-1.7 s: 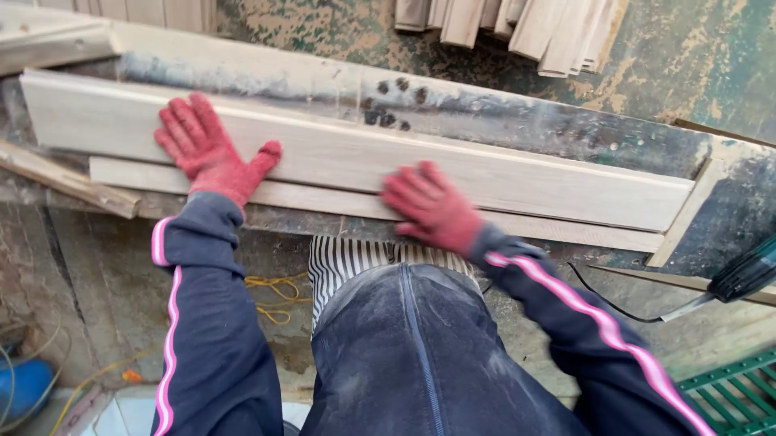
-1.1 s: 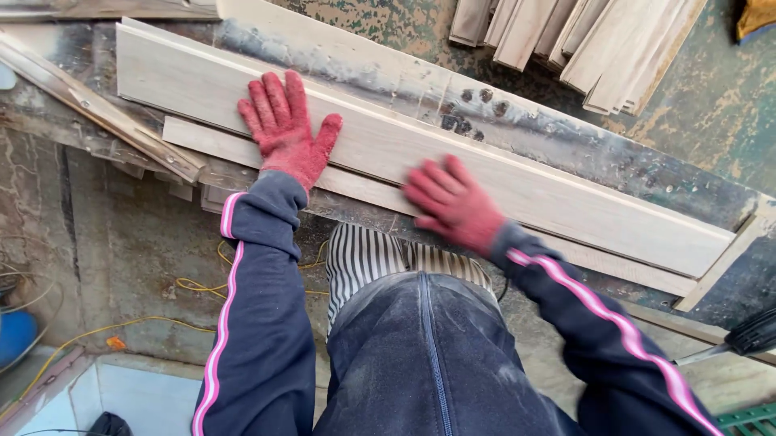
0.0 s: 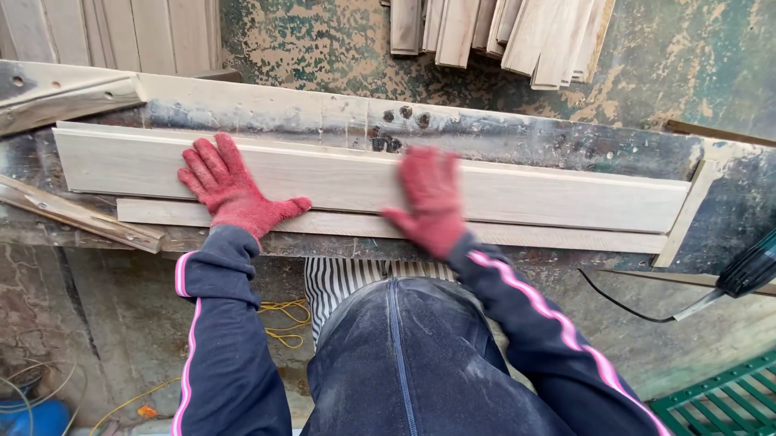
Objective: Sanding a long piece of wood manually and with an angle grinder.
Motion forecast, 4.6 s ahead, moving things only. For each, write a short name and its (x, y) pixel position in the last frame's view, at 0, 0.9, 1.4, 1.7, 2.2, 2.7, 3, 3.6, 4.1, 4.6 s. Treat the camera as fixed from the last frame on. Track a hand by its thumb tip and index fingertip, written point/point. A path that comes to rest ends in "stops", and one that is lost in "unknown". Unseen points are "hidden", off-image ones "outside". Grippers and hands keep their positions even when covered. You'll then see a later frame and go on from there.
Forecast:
left hand: (306, 207)/(219, 136) (296, 206)/(209, 128) (292, 201)/(210, 123) (293, 201)/(213, 123) (293, 199)/(218, 123) (340, 181)/(293, 130) (391, 175)/(339, 133) (401, 177)/(346, 135) (398, 178)/(345, 135) (394, 169)/(339, 123)
right hand: (382, 215)/(401, 161) (307, 213)/(312, 167) (425, 208)/(449, 183) (413, 221)/(433, 194) (292, 209)/(302, 165) (531, 206)/(567, 180) (436, 246)/(430, 201) (479, 245)/(462, 208) (455, 245)/(442, 204) (610, 210)/(658, 189)

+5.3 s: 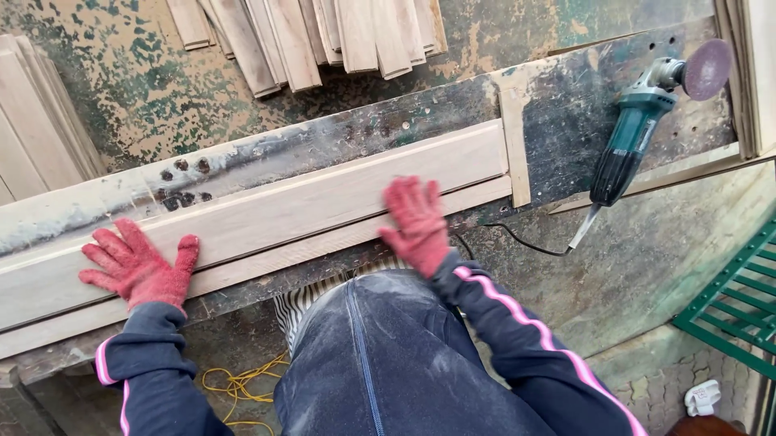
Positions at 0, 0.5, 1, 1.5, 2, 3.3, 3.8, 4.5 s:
left hand: (195, 240)/(119, 221) (199, 240)/(124, 222) (198, 235)/(124, 216) (198, 236)/(123, 217) (199, 236)/(126, 216) (191, 234)/(115, 215) (186, 243)/(111, 222) (62, 312)/(16, 310)
right hand: (388, 228)/(398, 186) (346, 226)/(353, 179) (437, 168)/(469, 137) (467, 163)/(497, 134) (437, 179)/(460, 145) (450, 171)/(474, 136) (431, 183)/(448, 147) (207, 328)/(180, 283)

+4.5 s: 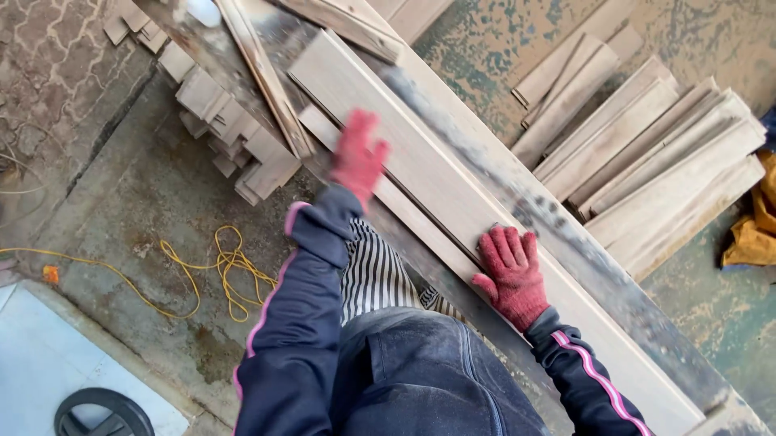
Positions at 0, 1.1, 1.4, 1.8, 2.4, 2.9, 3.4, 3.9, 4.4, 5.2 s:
long pale wooden plank: (503, 233) (497, 216) (504, 214) (498, 164) (475, 149) (463, 135) (452, 134) (450, 129) (452, 138) (472, 152)
small piece of sandpaper: (495, 230) (474, 179) (491, 194) (431, 118) outside outside hidden hidden hidden hidden
left hand: (385, 147)/(376, 116) (345, 27)/(335, 57) (338, 9)/(334, 24) outside outside outside outside outside outside outside
right hand: (469, 288)/(483, 239) (447, 180)/(482, 168) (462, 187)/(510, 195) (293, 32)/(352, 15) (241, 6)/outside (207, 0)/outside outside outside (365, 64)/(420, 65) (339, 56)/(386, 32)

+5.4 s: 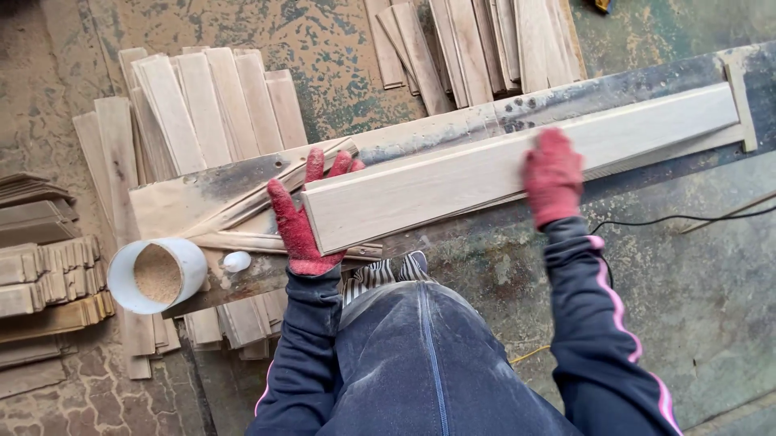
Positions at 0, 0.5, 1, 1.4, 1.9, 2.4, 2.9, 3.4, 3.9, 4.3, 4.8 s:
long pale wooden plank: (531, 157) (519, 166) (521, 166) (519, 168) (515, 164) (514, 162) (514, 163) (559, 153) (551, 160) (553, 154) (556, 153)
small piece of sandpaper: hidden hidden hidden hidden (457, 195) (408, 215) hidden hidden hidden (577, 164) (576, 142)
left hand: (268, 184)/(316, 152) (281, 182)/(331, 152) (280, 182)/(332, 151) (283, 185)/(332, 156) (276, 182)/(328, 151) (276, 185)/(326, 155) (272, 186)/(324, 156) (281, 177)/(325, 148) (301, 180)/(333, 155) (305, 182)/(339, 153) (307, 184)/(347, 157)
right hand: (524, 153)/(534, 130) (343, 291)/(335, 230) (334, 297)/(328, 240) (402, 250)/(392, 227) (445, 230)/(440, 206) (404, 245)/(395, 228) (473, 218)/(476, 188) (339, 275)/(330, 207) (455, 204)/(475, 161) (539, 191)/(560, 155) (541, 184)/(572, 148)

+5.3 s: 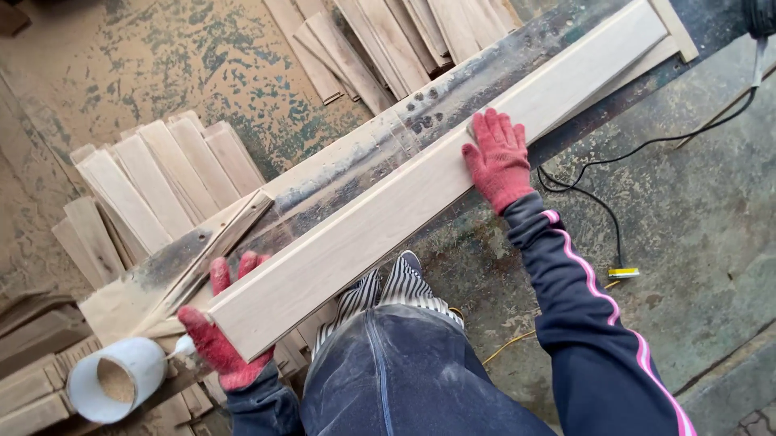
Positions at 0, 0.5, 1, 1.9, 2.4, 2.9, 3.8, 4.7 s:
long pale wooden plank: (443, 172) (443, 160) (418, 178) (425, 180) (428, 188) (395, 188) (400, 188) (441, 171)
small piece of sandpaper: (475, 130) (446, 143) (418, 155) (413, 180) (410, 196) (345, 238) (547, 117) hidden
left hand: (185, 315)/(225, 263) (180, 289)/(219, 245) (189, 288)/(229, 247) (184, 269)/(224, 230) (136, 294)/(200, 222) (281, 283)/(253, 279) (251, 285)/(245, 273) (304, 298)/(259, 283)
right hand: (458, 152)/(468, 114) (366, 214)/(363, 176) (401, 183)/(408, 152) (284, 325)/(274, 262) (405, 219)/(400, 197) (349, 301)/(343, 238) (534, 127)/(540, 108) (566, 168)/(545, 125)

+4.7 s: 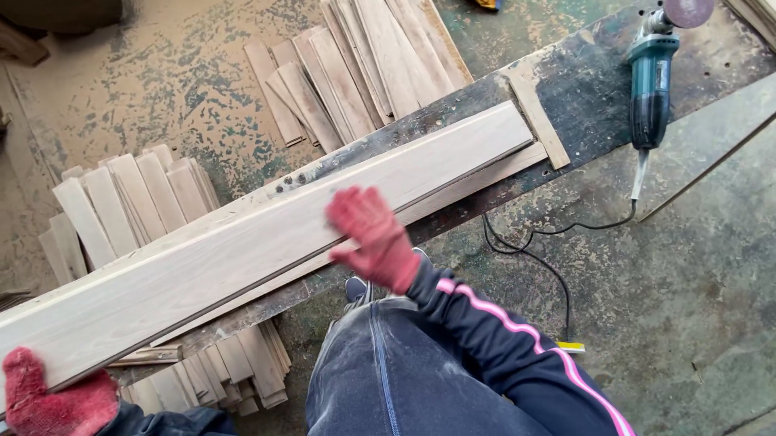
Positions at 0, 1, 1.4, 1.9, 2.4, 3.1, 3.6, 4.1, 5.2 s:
long pale wooden plank: (285, 228) (276, 242) (223, 264) (204, 273) (220, 276) (278, 241) hidden hidden (315, 377)
small piece of sandpaper: hidden (371, 200) (291, 231) (246, 252) (288, 234) (474, 141) (428, 118) (404, 168) hidden
left hand: (21, 365)/(21, 341) (69, 328)/(72, 320) (80, 339)/(97, 337) (65, 346)/(77, 356) (40, 369)/(57, 358) (17, 372)/(34, 357) unknown
right hand: (338, 243)/(334, 197) (372, 243)/(369, 206) (300, 277)/(291, 240) (258, 309)/(245, 270) (297, 281)/(280, 244) (470, 161)/(468, 141) (429, 155)/(419, 126) (406, 208)/(401, 172) (372, 325)/(357, 321)

